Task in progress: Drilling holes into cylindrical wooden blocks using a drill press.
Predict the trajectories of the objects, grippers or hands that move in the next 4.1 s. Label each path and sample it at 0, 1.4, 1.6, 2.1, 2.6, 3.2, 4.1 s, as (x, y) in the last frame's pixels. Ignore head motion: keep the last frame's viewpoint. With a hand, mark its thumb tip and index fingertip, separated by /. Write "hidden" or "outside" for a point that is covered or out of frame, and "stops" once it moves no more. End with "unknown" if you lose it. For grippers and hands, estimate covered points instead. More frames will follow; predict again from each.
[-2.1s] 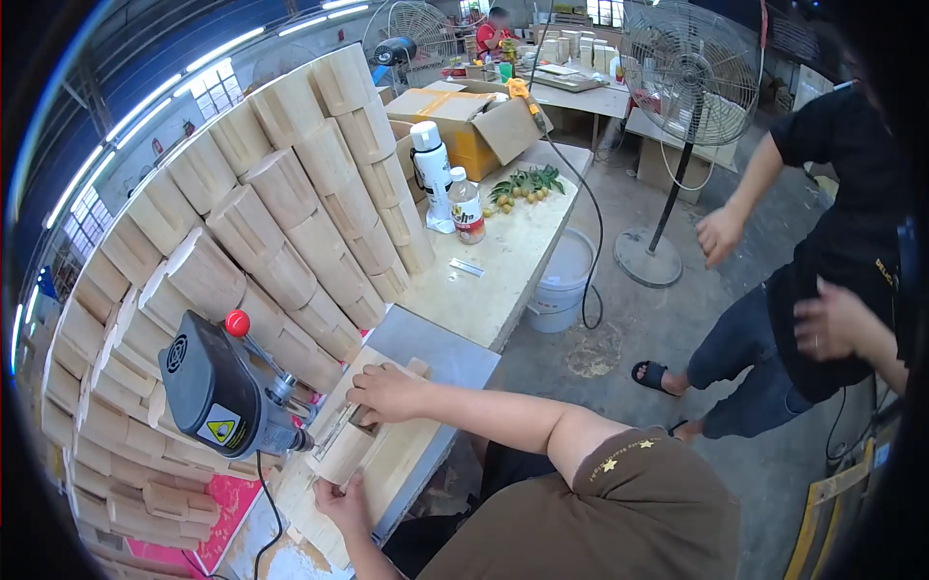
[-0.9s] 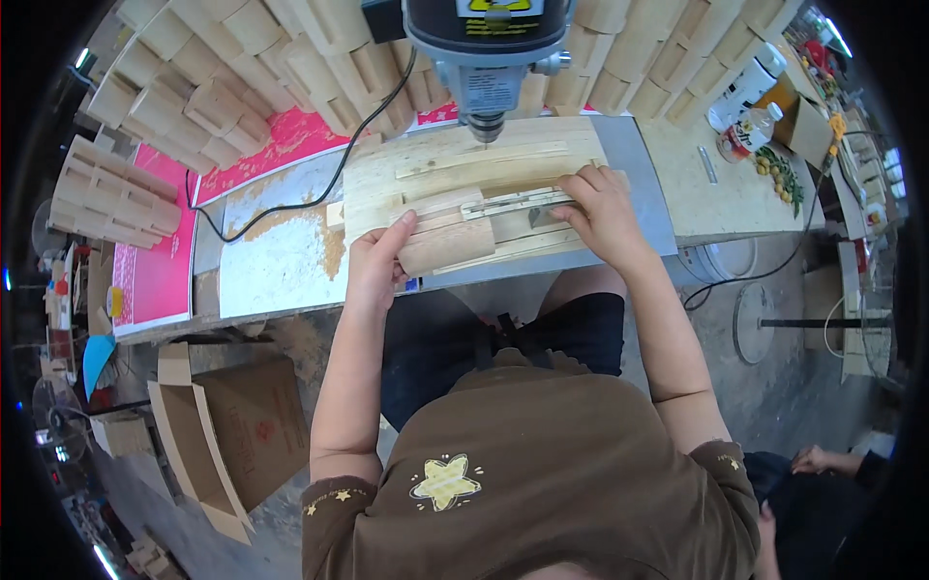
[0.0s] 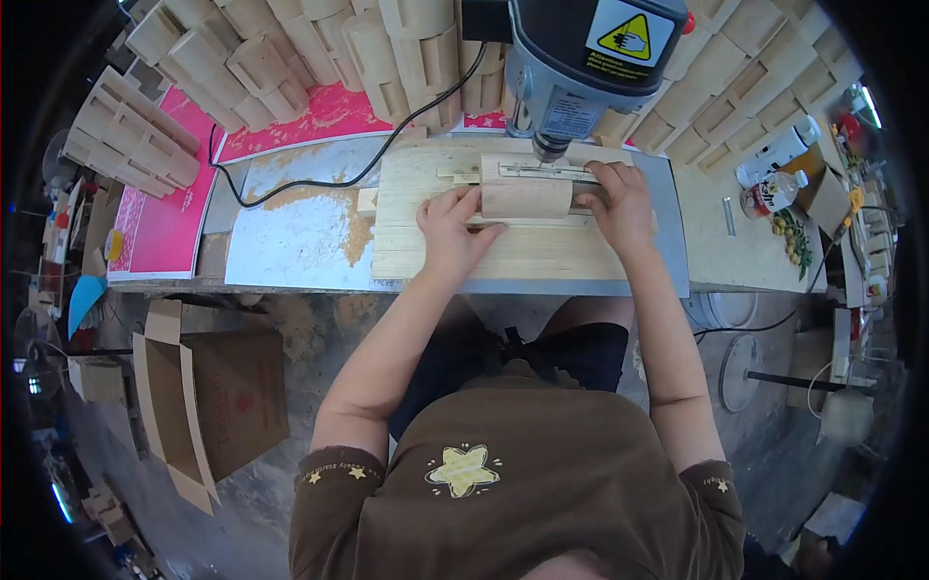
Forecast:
grooved cylindrical wooden block: (524, 188) (519, 183) (524, 184) (554, 178) (551, 180) (553, 180) (456, 218)
wooden drilling jig with guide bar: (563, 193) (558, 185) (569, 189) (587, 189) (588, 190) (592, 189) (568, 220)
drill press feed lever with red knob: (685, 25) hidden (664, 135) (650, 137) (636, 140) hidden hidden
left hand: (498, 231)/(480, 189) (485, 225)/(470, 211) (489, 224)/(478, 196) (528, 221)/(517, 177) (526, 221)/(516, 181) (525, 220)/(514, 190) (431, 250)/(408, 234)
right hand: (582, 198)/(587, 167) (621, 184)/(618, 162) (676, 159)/(668, 152) (689, 25)/(680, 23) (633, 177)/(623, 162) (667, 12)/(661, 13) (610, 221)/(615, 197)

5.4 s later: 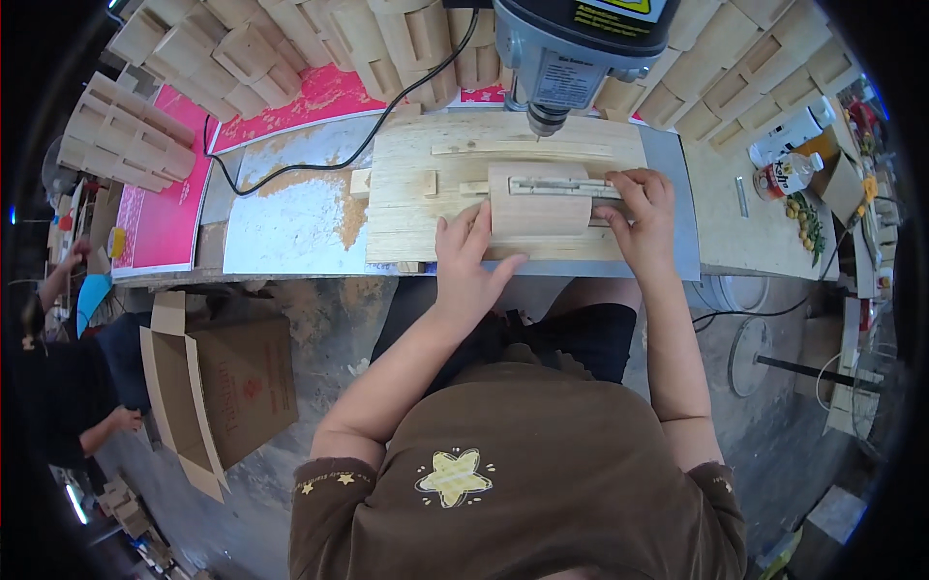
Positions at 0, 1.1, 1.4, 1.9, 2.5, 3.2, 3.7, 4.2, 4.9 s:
grooved cylindrical wooden block: (539, 203) (506, 168) (511, 168) (540, 168) (545, 168) (547, 167) (480, 186) (422, 251) (195, 232)
wooden drilling jig with guide bar: (575, 206) (552, 176) (557, 175) (584, 173) (588, 174) (588, 172) (565, 197) (541, 242) (553, 242)
drill press feed lever with red knob: hidden (673, 73) (641, 117) outside (652, 111) outside stops
left hand: (518, 259)/(490, 200) (479, 210)/(465, 173) (480, 209)/(468, 170) (502, 206)/(491, 169) (514, 206)/(501, 173) (519, 210)/(506, 167) (445, 220)/(435, 191) (386, 236)/(381, 258) (207, 225)/(186, 226)
right hand: (603, 208)/(613, 176) (689, 63)/(692, 76) (623, 161)/(623, 150) outside (646, 155)/(639, 151) outside (617, 201)/(619, 177) (604, 243)/(606, 218) (612, 247)/(617, 221)

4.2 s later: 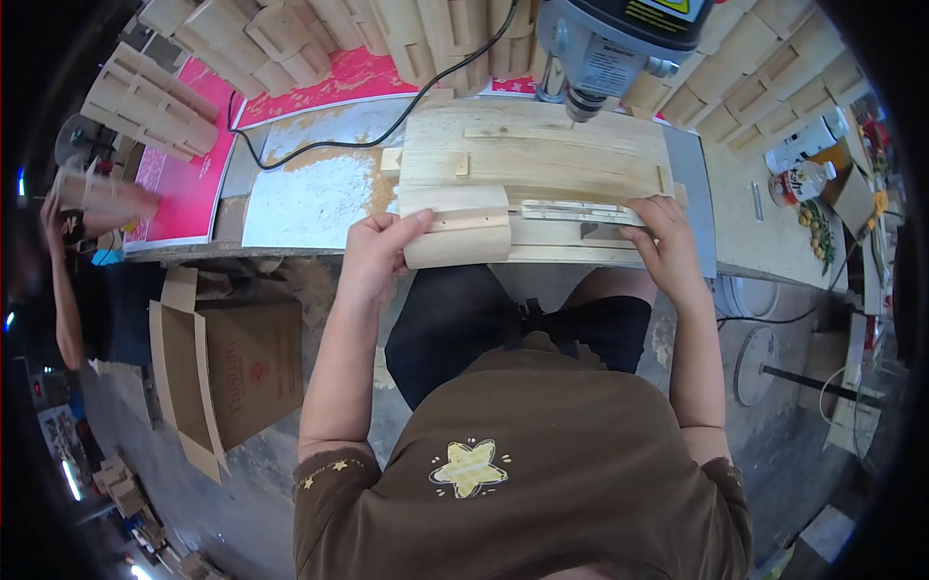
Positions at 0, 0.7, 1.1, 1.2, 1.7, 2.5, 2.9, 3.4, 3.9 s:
grooved cylindrical wooden block: (456, 226) (223, 200) (207, 166) (208, 162) stops
grooved cylindrical wooden block: (279, 33) (279, 33) (279, 33) (279, 33) (279, 33) (294, 25) (286, 37) (429, 178) (491, 214)
wooden drilling jig with guide bar: (569, 228) (578, 230) (586, 237) (587, 240) (594, 238) (575, 236) (566, 246) (574, 236) (574, 220)
left hand: (421, 210)/(414, 232) (236, 195)/(213, 194) (214, 163)/(198, 165) (217, 158)/(201, 161) (265, 69)/(234, 70) (319, 17)/(272, 34) (321, 39)/(279, 43) (417, 227)/(417, 140) (470, 247)/(480, 176)
right hand: (628, 232)/(631, 208) (635, 238)/(641, 213) (644, 251)/(648, 226) (647, 255)/(651, 230) (647, 257)/(654, 230) (633, 251)/(641, 226) (623, 264)/(633, 237) (636, 246)/(641, 217) (623, 222)/(628, 196)

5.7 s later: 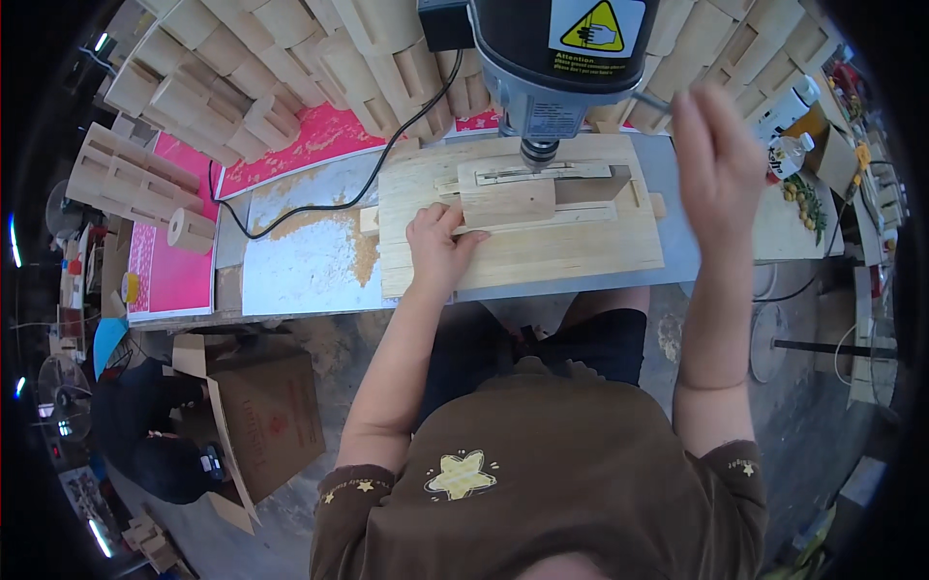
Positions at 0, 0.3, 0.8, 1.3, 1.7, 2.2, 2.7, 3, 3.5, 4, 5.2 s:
grooved cylindrical wooden block: (507, 194) (509, 192) (542, 191) (533, 189) (539, 194) (541, 184) (445, 238) (448, 254) (546, 232) (532, 185) (513, 187)
wooden drilling jig with guide bar: (552, 196) (553, 196) (585, 194) (576, 190) (580, 199) (581, 188) (551, 228) (550, 240) (583, 234) (569, 188) (558, 191)
drill press feed lever with red knob: (656, 101) (628, 134) (627, 129) (626, 124) (627, 144) (632, 11) (637, 0) hidden hidden hidden (646, 129)
left hand: (478, 233)/(470, 210) (477, 231)/(472, 209) (506, 233)/(492, 201) (510, 232)/(493, 198) (510, 232)/(499, 211) (520, 219)/(505, 196) (422, 264)/(401, 256) (416, 245)/(412, 265) (518, 271)/(489, 235) (515, 243)/(485, 190) (485, 236)/(471, 200)
right hand: (673, 88)/(671, 82) (613, 178)/(613, 168) outside (633, 171)/(627, 164) (626, 181)/(626, 174) (632, 27)/(630, 17) (594, 225)/(599, 195) (594, 232)/(598, 203) (611, 237)/(606, 196) (600, 197)/(597, 147) (621, 177)/(617, 160)

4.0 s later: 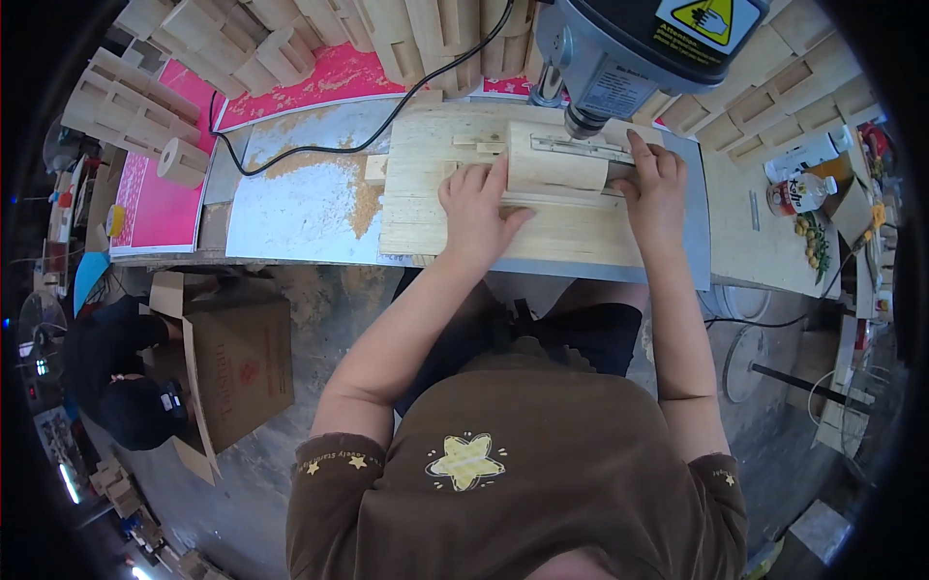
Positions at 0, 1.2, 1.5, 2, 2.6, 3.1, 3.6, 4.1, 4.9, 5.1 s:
grooved cylindrical wooden block: (557, 161) (536, 159) (531, 159) (570, 163) (568, 164) (567, 163) (419, 254) (449, 276) (486, 262) (536, 229)
wooden drilling jig with guide bar: (594, 171) (581, 172) (577, 172) (611, 176) (609, 178) (609, 177) (562, 266) (569, 297) (582, 275) (583, 243)
drill press feed lever with red knob: hidden (682, 130) (705, 124) (735, 103) (678, 138) hidden hidden hidden hidden hidden
left hand: (526, 217)/(506, 156) (496, 204)/(488, 164) (494, 207)/(484, 163) (528, 207)/(522, 163) (527, 207)/(522, 161) (540, 203)/(525, 167) (390, 283)/(380, 255) (411, 258)/(407, 277) (452, 237)/(446, 260) (499, 210)/(493, 224)
right hand: (621, 186)/(630, 137) (656, 171)/(655, 154) (727, 144)/(715, 132) (759, 79)/(736, 82) (676, 176)/(672, 159) (715, 46)/(699, 33) (627, 269)/(636, 247) (631, 297)/(636, 278) (643, 275)/(642, 254) (622, 243)/(624, 219)

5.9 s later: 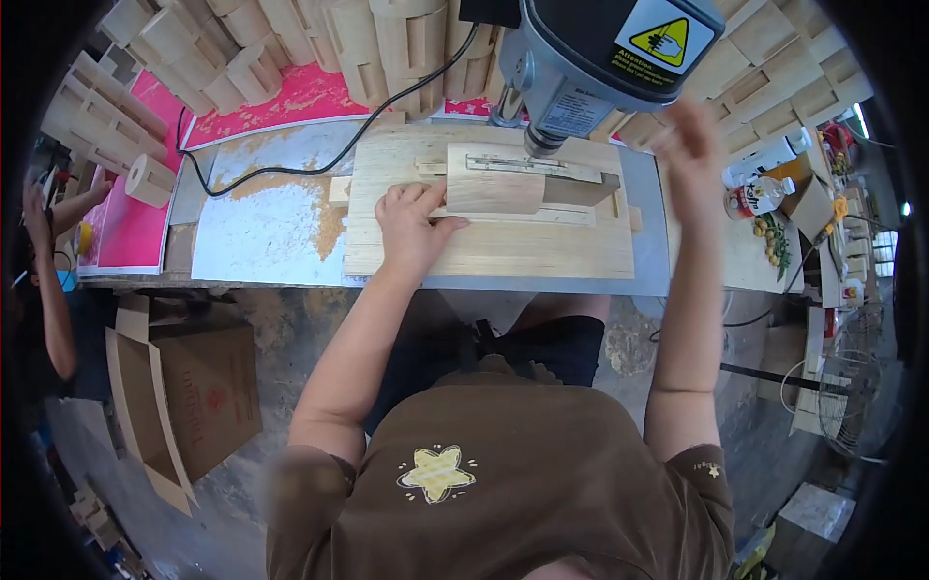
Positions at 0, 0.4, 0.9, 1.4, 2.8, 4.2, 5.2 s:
grooved cylindrical wooden block: (495, 181) (501, 181) (504, 180) (536, 184) (529, 187) (129, 150) (123, 159)
grooved cylindrical wooden block: (254, 74) (254, 74) (254, 74) (254, 74) (254, 74) (254, 74) (275, 91)
wooden drilling jig with guide bar: (540, 190) (545, 191) (549, 192) (578, 194) (566, 195) (565, 266) (562, 271)
drill press feed lever with red knob: hidden (715, 48) (642, 144) hidden hidden hidden hidden
left hand: (461, 225)/(452, 183) (465, 223)/(454, 184) (467, 224)/(456, 181) (496, 222)/(487, 180) (504, 224)/(485, 189) (130, 140)/(113, 142) (282, 100)/(247, 92)
right hand: (656, 122)/(668, 96) (703, 53)/(701, 48) (616, 183)/(615, 163) outside/(685, 6) (660, 98)/(656, 74) (629, 292)/(637, 280) (623, 306)/(629, 289)

